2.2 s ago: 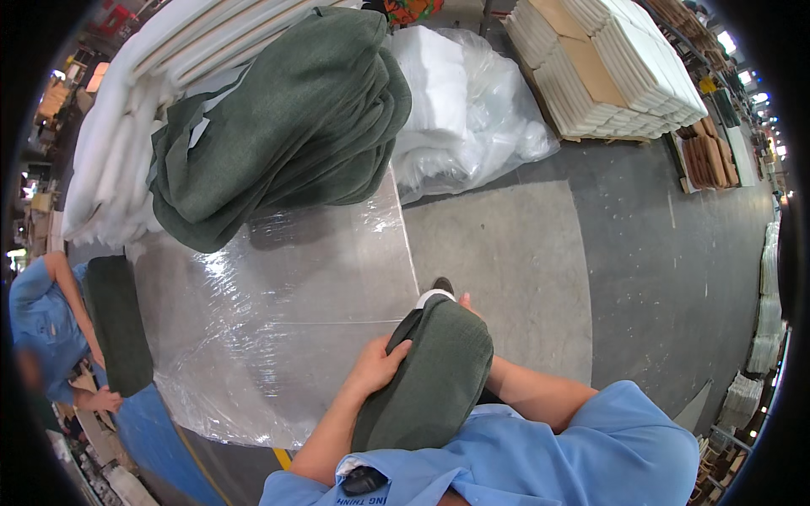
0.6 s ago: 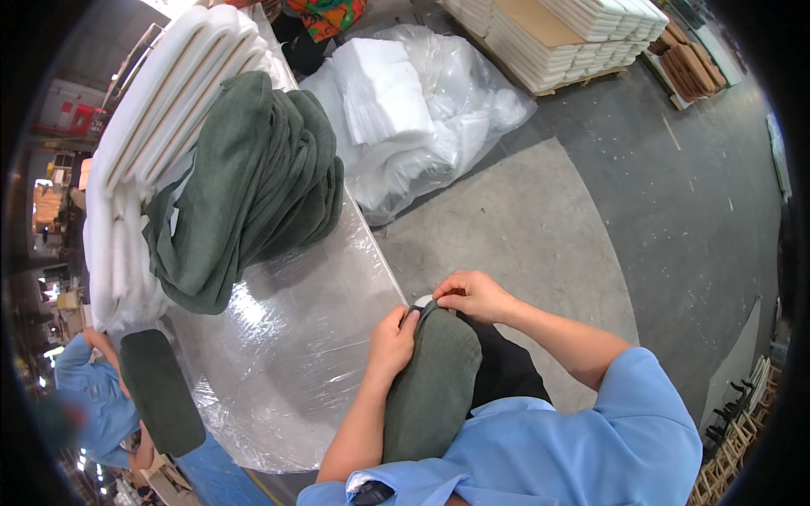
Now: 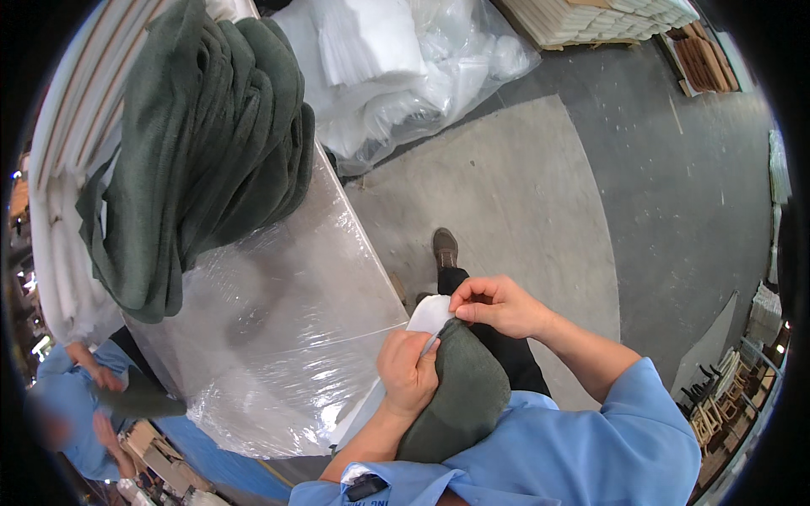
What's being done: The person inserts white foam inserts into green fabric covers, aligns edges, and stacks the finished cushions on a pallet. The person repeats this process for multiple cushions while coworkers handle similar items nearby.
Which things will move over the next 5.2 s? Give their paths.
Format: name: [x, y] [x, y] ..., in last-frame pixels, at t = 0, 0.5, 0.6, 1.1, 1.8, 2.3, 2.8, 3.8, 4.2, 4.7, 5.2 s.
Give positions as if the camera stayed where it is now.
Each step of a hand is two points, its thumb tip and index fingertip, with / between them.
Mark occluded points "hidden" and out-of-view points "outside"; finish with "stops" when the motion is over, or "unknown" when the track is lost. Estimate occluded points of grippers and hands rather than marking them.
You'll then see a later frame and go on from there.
green fabric-covered foam cushion: [451, 390] [468, 401] [468, 403] [469, 406] [467, 405] [465, 416] [470, 412] [468, 412] [463, 417] [463, 424] [437, 426]
left hand: [439, 338]/[431, 339] [465, 373]/[454, 365] [468, 374]/[456, 367] [470, 376]/[461, 371] [463, 372]/[451, 369] [473, 380]/[476, 353] [473, 376]/[484, 357] [469, 376]/[459, 349] [456, 379]/[446, 371] [451, 395]/[445, 390] [438, 375]/[438, 353]
right hand: [457, 312]/[453, 312] [478, 340]/[478, 339] [477, 333]/[476, 335] [470, 329]/[462, 330] [480, 347]/[482, 340] [487, 359]/[485, 357] [483, 341]/[468, 346] [489, 344]/[480, 340] [486, 355]/[485, 350] [488, 365]/[488, 365] [465, 346]/[458, 340]

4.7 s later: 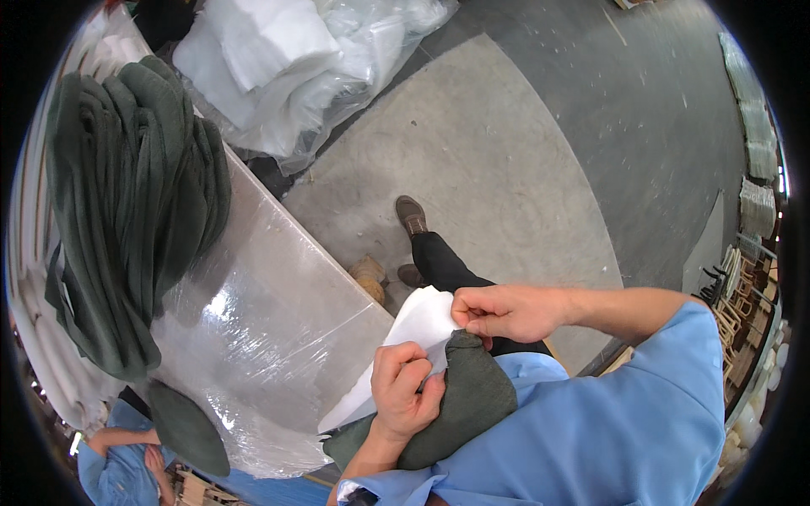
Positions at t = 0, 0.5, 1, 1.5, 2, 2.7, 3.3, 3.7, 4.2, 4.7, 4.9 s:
green fabric-covered foam cushion: [458, 400] [430, 409] [432, 404] [453, 427] [447, 420] [444, 419] [436, 404] [428, 389] [422, 371] [440, 359] [440, 358]
left hand: [438, 371]/[428, 368] [411, 356]/[405, 332] [398, 327]/[406, 329] [426, 379]/[430, 373] [439, 380]/[442, 360] [438, 384]/[447, 361] [409, 357]/[405, 342] [401, 321]/[398, 321] [392, 281]/[387, 286] [435, 262]/[421, 271] [430, 259]/[415, 272]
right hand: [468, 330]/[468, 329] [435, 316]/[425, 312] [436, 342]/[426, 331] [462, 385]/[459, 377] [442, 340]/[426, 332] [451, 347]/[447, 344] [450, 334]/[449, 328] [434, 309]/[432, 305] [412, 290]/[411, 295] [453, 276]/[445, 277] [444, 276]/[438, 279]

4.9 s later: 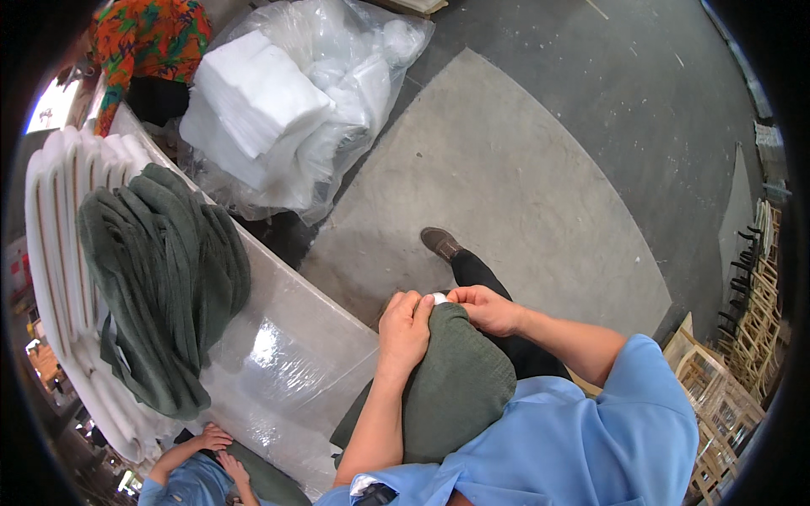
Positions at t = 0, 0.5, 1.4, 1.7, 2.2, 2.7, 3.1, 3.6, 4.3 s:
green fabric-covered foam cushion: [451, 385] [455, 380] [438, 386] [429, 386] [435, 381] [394, 390] [380, 401] [329, 445] [413, 411]
left hand: [429, 297]/[420, 309] [423, 288]/[418, 308] [410, 302]/[398, 307] [404, 300]/[393, 304] [383, 297]/[379, 281] [306, 494]/[290, 490] [379, 458]/[360, 440] [340, 469]/[310, 457] [418, 456]/[372, 423]
right hand: [449, 309]/[445, 312] [436, 312]/[430, 320] [421, 318]/[416, 326] [434, 295]/[443, 314] [414, 310]/[428, 321] [408, 304]/[417, 316] [422, 297]/[420, 306] [426, 338]/[420, 323] [423, 352]/[417, 354]

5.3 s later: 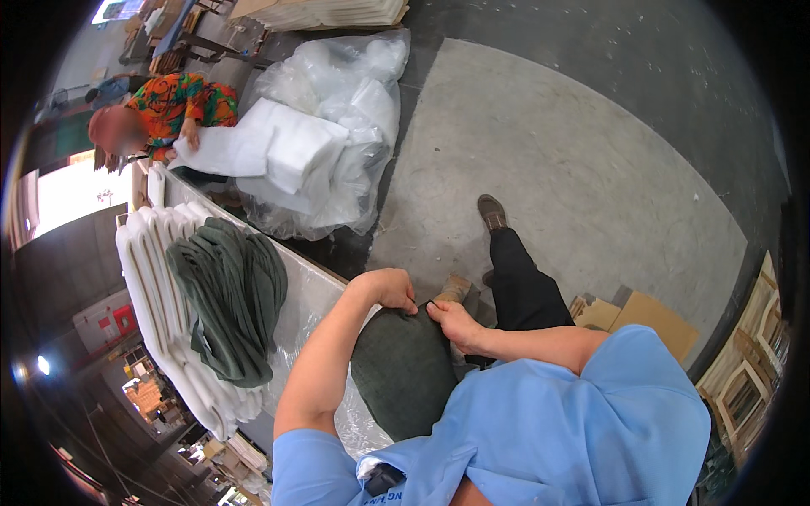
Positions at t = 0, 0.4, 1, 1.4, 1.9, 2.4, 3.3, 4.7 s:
green fabric-covered foam cushion: [402, 369] [408, 367] [428, 351] [461, 330] [485, 327] [486, 326] [459, 340] [433, 352]
left hand: [413, 312]/[408, 306] [421, 293]/[415, 302] [408, 272]/[406, 280] [440, 255]/[443, 265] [437, 268]/[445, 274] [433, 268]/[443, 278] [402, 282]/[398, 275] [417, 384]/[425, 382]
right hand: [425, 303]/[415, 313] [425, 300]/[416, 310] [420, 274]/[411, 284] [441, 251]/[442, 270] [454, 269]/[456, 272] [459, 274]/[465, 278] [405, 261]/[434, 257] [379, 331]/[383, 312]

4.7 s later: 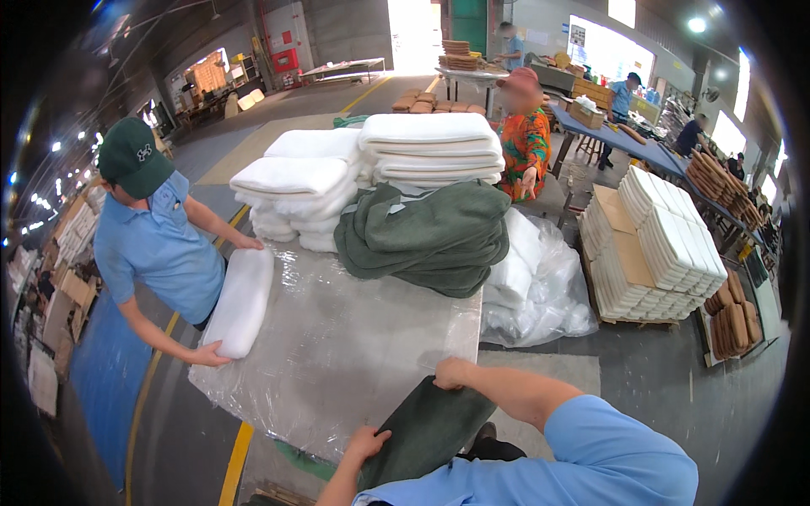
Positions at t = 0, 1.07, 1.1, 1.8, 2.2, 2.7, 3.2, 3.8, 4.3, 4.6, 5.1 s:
green fabric-covered foam cushion: [428, 433] [423, 440] [424, 441] [415, 433] [421, 431] [407, 432] [422, 443] [403, 402] [414, 396] [422, 388] [423, 391]
left hand: [390, 429]/[384, 434] [363, 432]/[361, 433] [358, 438]/[357, 436] [356, 455]/[364, 449] [344, 466]/[360, 459] [330, 473]/[344, 465] [347, 489]/[366, 484] [388, 488]/[358, 469] [434, 482]/[412, 473] [458, 473]/[434, 463] [468, 469]/[442, 455]
right hand: [431, 384]/[447, 383] [420, 377]/[423, 383] [421, 376]/[422, 381] [451, 388]/[455, 394] [455, 362]/[452, 381] [459, 330]/[441, 351] [470, 364]/[466, 375] [442, 296]/[422, 308] [415, 305]/[407, 303] [404, 300]/[398, 298] [383, 311]/[370, 304]

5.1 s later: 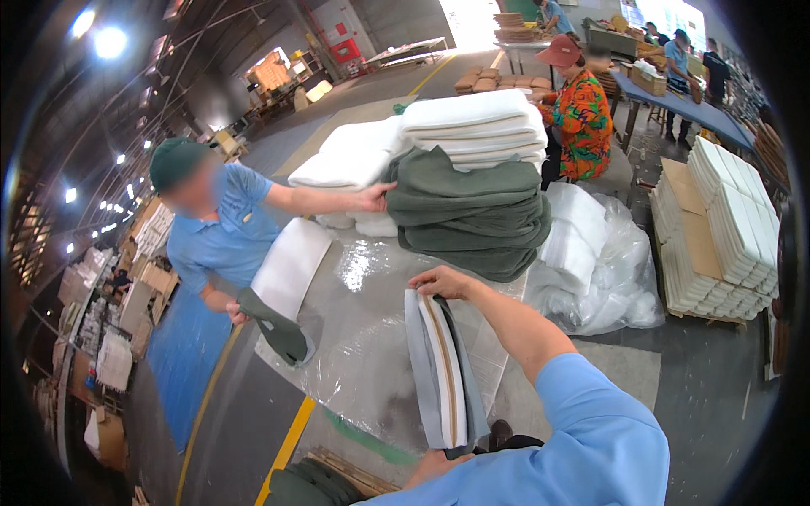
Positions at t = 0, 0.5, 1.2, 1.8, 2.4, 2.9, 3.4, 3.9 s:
left hand: [473, 456]/[458, 437] [462, 454]/[457, 435] [408, 267]/[415, 260] [465, 283]/[472, 287] [419, 263]/[434, 265] [417, 276]/[442, 283] [465, 254]/[479, 273] [466, 268]/[478, 268]
right hand: [416, 293]/[407, 286] [404, 298]/[404, 294] [411, 297]/[412, 298] [425, 310]/[423, 311] [425, 308]/[422, 307] [425, 306]/[412, 298] [419, 302]/[418, 298] [433, 309]/[431, 307]

